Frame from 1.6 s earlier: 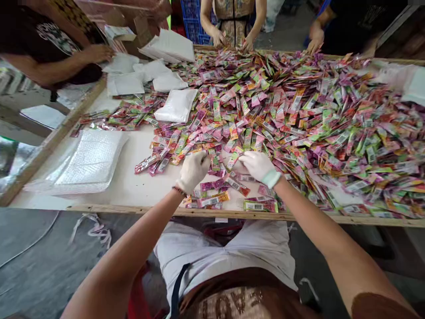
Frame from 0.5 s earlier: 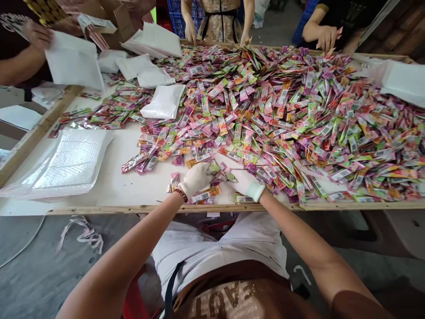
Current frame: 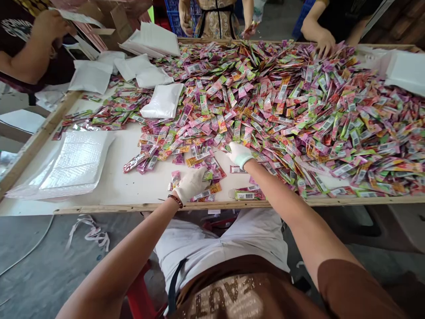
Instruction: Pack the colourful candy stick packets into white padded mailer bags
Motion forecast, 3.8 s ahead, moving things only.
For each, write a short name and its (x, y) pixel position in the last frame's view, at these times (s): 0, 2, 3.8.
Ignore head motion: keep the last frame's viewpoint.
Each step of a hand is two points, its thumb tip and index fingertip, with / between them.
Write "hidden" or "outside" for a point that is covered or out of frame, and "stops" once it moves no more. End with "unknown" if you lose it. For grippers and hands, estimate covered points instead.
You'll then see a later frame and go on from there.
bunch of colourful candy stick packets: (211, 173) (183, 154) (174, 180)
left hand: (208, 181)/(207, 177) (179, 153)/(174, 152) (175, 163)/(173, 157)
right hand: (226, 154)/(229, 149) (192, 154)/(197, 149) (169, 190)/(172, 183)

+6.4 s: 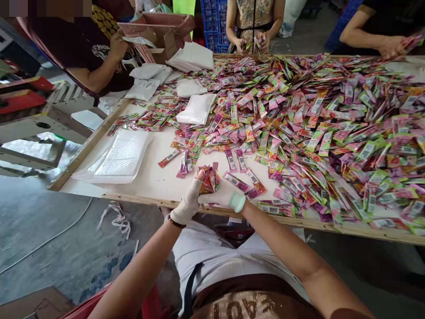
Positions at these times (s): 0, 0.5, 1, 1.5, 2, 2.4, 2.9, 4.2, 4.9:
white padded mailer bag: (124, 155) (124, 155) (144, 160) (188, 171) (183, 172) (190, 170) (194, 170) (214, 153) (231, 207)
bunch of colourful candy stick packets: (209, 178) (223, 186) (249, 178) (221, 182) (216, 186) (215, 186) (221, 184) (215, 123) hidden
left hand: (207, 179)/(211, 173) (149, 163)/(148, 156) (156, 170)/(161, 166) (215, 179)/(219, 180) (213, 174)/(214, 180) (209, 179)/(211, 177) (217, 179)/(217, 181) (195, 130)/(191, 141) (213, 206)/(205, 225)
right hand: (198, 198)/(199, 187) (216, 186)/(218, 184) (244, 178)/(243, 176) (224, 192)/(223, 183) (219, 194)/(220, 178) (214, 192)/(217, 178) (216, 187)/(219, 182) (230, 118)/(245, 121) (268, 229)/(267, 239)

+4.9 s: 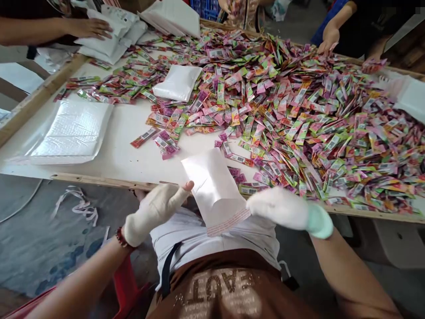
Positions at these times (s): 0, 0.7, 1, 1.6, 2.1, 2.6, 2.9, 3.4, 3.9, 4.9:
white padded mailer bag: (214, 188) (210, 185) (206, 186) (206, 179) (206, 176) (177, 94) (159, 43) stops
bunch of colourful candy stick packets: hidden hidden hidden hidden hidden hidden hidden hidden (207, 161) (188, 168)
left hand: (194, 188)/(185, 207) (194, 218)/(191, 231) (188, 215)/(180, 229) (183, 213)/(189, 211) (185, 190)/(179, 197) unknown
right hand: (248, 208)/(246, 217) (200, 235)/(195, 228) (235, 229)/(238, 233) (235, 199)/(230, 201) (219, 179)/(219, 165) (233, 142)/(228, 126) (257, 142)/(261, 131) (234, 170)/(234, 156) (217, 158)/(216, 158) (199, 172)/(199, 165)

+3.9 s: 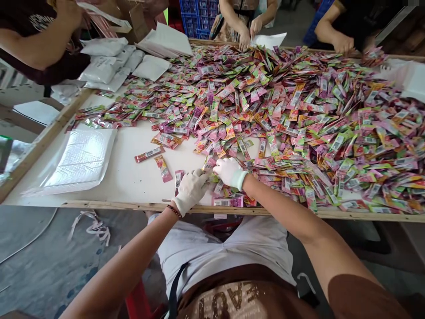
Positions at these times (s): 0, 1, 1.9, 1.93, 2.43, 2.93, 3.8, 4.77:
bunch of colourful candy stick packets: (208, 175) (189, 184) (174, 174) (172, 171) (166, 173) (151, 155) (176, 177) (182, 186)
left hand: (207, 184)/(208, 179) (188, 184)/(181, 188) (171, 177)/(170, 176) (168, 175)/(167, 173) (159, 174)/(161, 171) (150, 159)/(149, 154) (163, 181)/(169, 176) (174, 186)/(180, 184)
right hand: (218, 171)/(217, 171) (200, 187)/(200, 180) (205, 170)/(201, 169) (206, 169)/(202, 166) (220, 183)/(216, 182) (239, 151)/(245, 148) (194, 153)/(196, 151) (164, 135)/(163, 123)

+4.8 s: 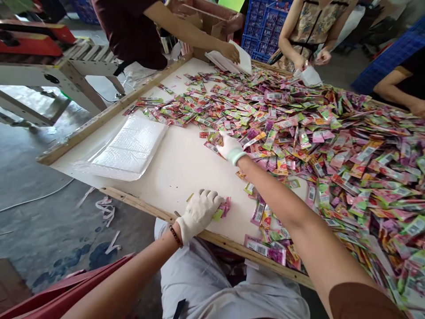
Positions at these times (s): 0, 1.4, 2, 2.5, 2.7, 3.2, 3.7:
bunch of colourful candy stick packets: (221, 208) (210, 185) (211, 186) (203, 182) (214, 188) (210, 192) (204, 204)
left hand: (213, 206)/(218, 204) (210, 194)/(207, 191) (207, 192)/(209, 187) (202, 195)/(198, 191) (212, 203)/(208, 194) (204, 207)/(202, 198) (209, 218)/(211, 209)
right hand: (217, 146)/(218, 134) (235, 230)/(231, 217) (258, 217)/(243, 199) (261, 205)/(255, 199) (243, 211)/(234, 209) (240, 210)/(230, 200) (224, 180)/(224, 165)

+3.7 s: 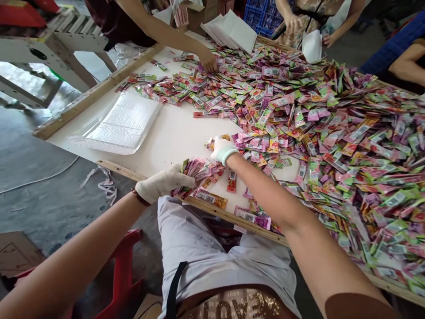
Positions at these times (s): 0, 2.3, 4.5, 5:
white padded mailer bag: (124, 123) (169, 150) (208, 167) (194, 176)
bunch of colourful candy stick packets: (193, 174) (229, 185) (252, 154) hidden
left hand: (197, 185)/(200, 179) (186, 166)/(188, 165) (231, 147)/(229, 155) (235, 181)/(235, 182)
right hand: (216, 157)/(216, 144) (225, 180)/(225, 176) (278, 140)/(264, 139) (324, 140)/(298, 127)

